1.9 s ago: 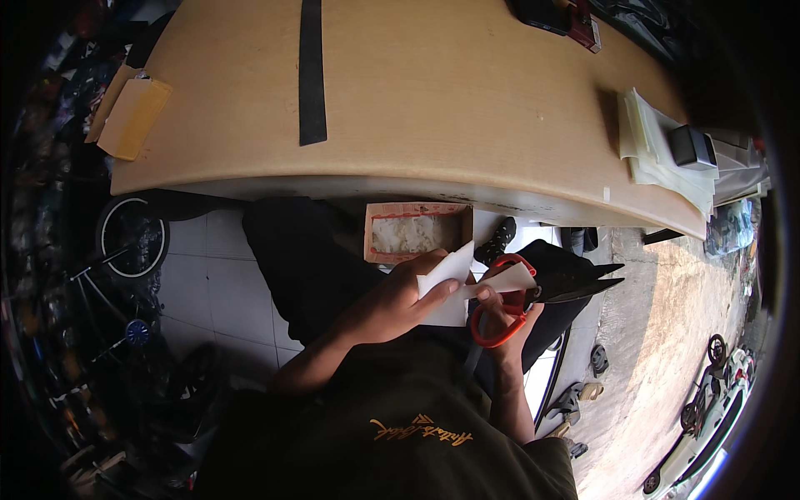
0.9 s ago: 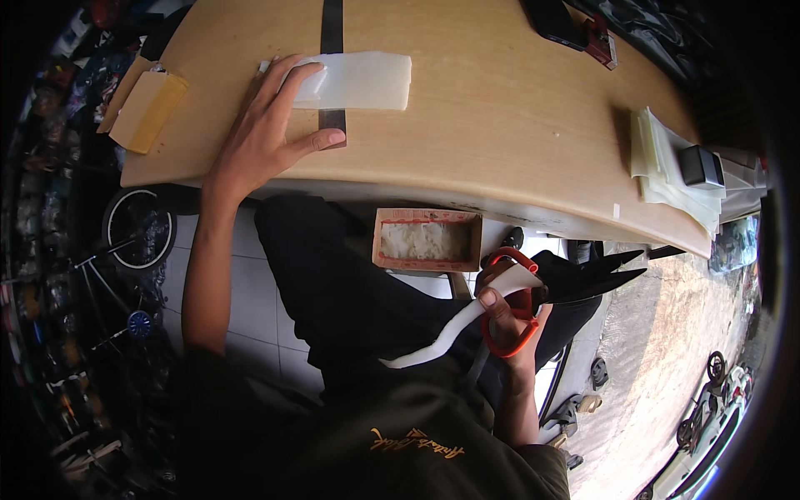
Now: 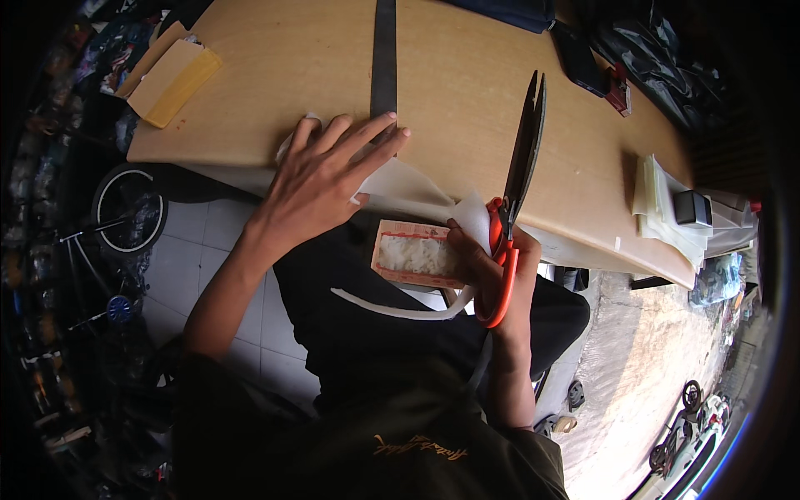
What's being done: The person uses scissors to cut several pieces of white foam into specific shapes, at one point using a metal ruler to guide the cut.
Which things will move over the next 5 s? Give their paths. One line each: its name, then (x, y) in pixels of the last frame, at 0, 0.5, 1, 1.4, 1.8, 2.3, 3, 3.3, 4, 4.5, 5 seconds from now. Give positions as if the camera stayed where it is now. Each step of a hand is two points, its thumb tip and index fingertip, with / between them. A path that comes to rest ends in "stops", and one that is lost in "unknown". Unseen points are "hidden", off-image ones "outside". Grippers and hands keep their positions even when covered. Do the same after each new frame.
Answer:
orange-handled scissors: (508, 210) (478, 213) (427, 199) (473, 182) (534, 154) (502, 162) (437, 214) (506, 287) (513, 308) (472, 336) (457, 279)
wide white foam strip: (381, 185) (361, 233) (341, 233) (288, 172) (360, 94) (312, 84) (325, 95) (315, 115) stops
narrow white foam strip: (441, 314) (437, 315) (379, 306) (396, 320) (427, 294) (408, 292) (389, 329) (434, 352) (425, 279) (415, 277) (399, 279)
metal ruler: (385, 65) (377, 91) (376, 97) (386, 93) (417, 44) (408, 49) (377, 88) (365, 140) stops
left hand: (353, 189)/(404, 136) (337, 214)/(372, 185) (328, 252)/(320, 231) (281, 198)/(265, 163) (335, 97)/(352, 65) (391, 112)/(390, 66) (398, 113)/(392, 78) (447, 269)/(456, 244) (430, 242)/(433, 248) (443, 265)/(439, 268) (437, 250)/(435, 246)
right hand: (456, 233)/(456, 227) (434, 229)/(432, 236) (379, 205)/(382, 228) (401, 196)/(406, 221) (470, 162)/(460, 180) (446, 172)/(438, 187) (392, 229)/(389, 237) (454, 293)/(452, 299) (473, 316)/(482, 308) (452, 373)/(468, 340) (447, 284)/(458, 299)

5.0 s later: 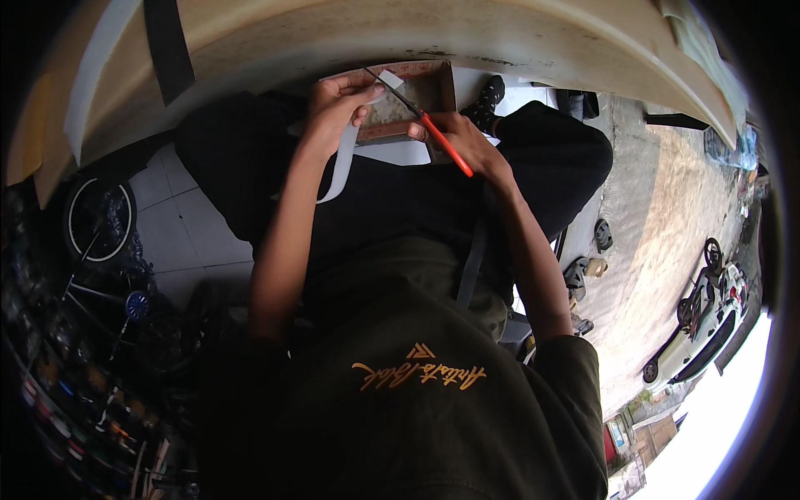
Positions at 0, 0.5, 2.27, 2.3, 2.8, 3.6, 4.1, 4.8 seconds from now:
left hand: (383, 89)/(381, 86) (394, 98)/(387, 98) (379, 97)/(380, 97) (378, 96)/(379, 95) (384, 96)/(382, 94) (391, 100)/(392, 102) stops

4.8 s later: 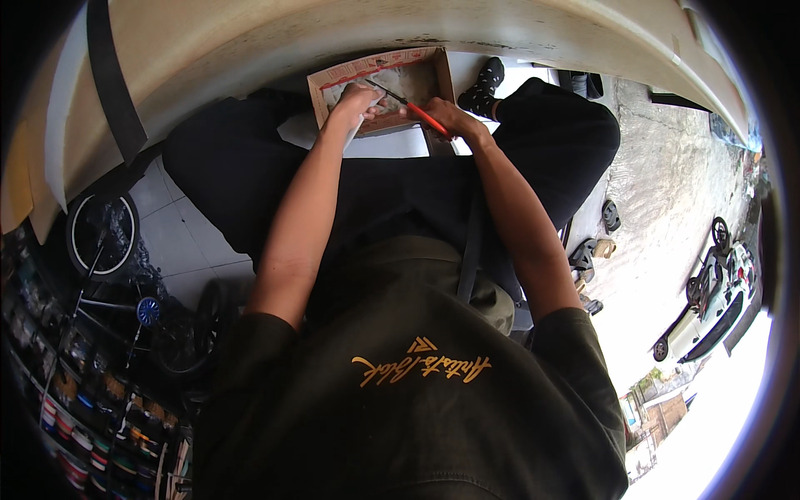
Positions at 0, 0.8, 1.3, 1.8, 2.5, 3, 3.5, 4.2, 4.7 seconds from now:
left hand: (383, 92)/(384, 95) (374, 89)/(371, 87) (373, 86)/(369, 82) (373, 91)/(372, 93) (371, 86)/(370, 84) (371, 85)/(370, 83) (370, 84)/(372, 89) (376, 88)/(378, 94) (371, 93)/(377, 96)

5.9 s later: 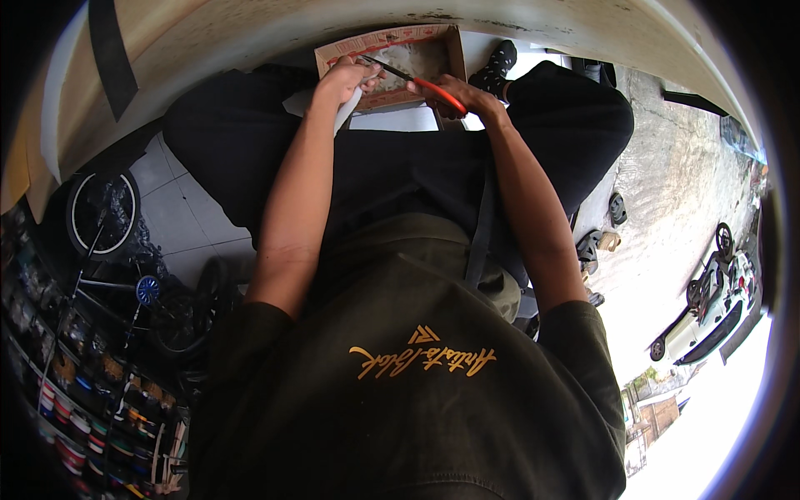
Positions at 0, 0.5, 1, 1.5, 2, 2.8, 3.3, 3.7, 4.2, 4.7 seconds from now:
orange-handled scissors: (414, 80) (413, 79) (411, 77) (416, 77) (417, 63) (415, 63) (417, 87) (414, 84) (411, 79) (422, 70)
left hand: (379, 66)/(378, 63) (377, 66)/(378, 74) (381, 65)/(385, 74) (382, 69)/(383, 78) (383, 71)/(388, 75) (390, 80)/(390, 89) (370, 62)/(374, 70) (379, 68)/(381, 77) stops
right hand: (409, 91)/(444, 109) (408, 92)/(440, 108) (405, 83)/(441, 109) (408, 86)/(435, 108) (412, 72)/(421, 95) (410, 80)/(414, 91) (412, 94)/(430, 114) (408, 91)/(435, 114) (410, 97)/(430, 108) (415, 81)/(447, 105)

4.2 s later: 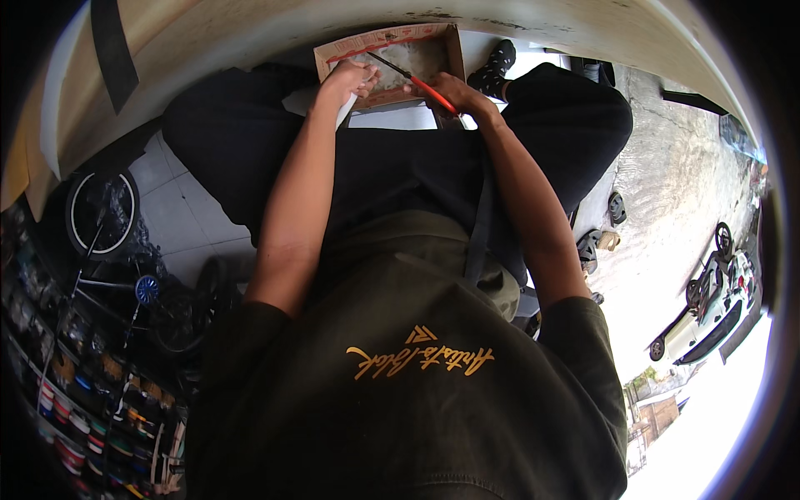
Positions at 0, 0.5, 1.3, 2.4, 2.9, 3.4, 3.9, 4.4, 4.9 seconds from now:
narrow white foam strip: (348, 105) (347, 101) (342, 101) (359, 92) stops
right hand: (409, 95)/(429, 106) (415, 79)/(447, 104) (415, 81)/(429, 102) (418, 93)/(435, 102) (413, 88)/(446, 108) (413, 94)/(433, 106) (415, 86)/(449, 111) (412, 86)/(448, 107) (416, 94)/(437, 106)

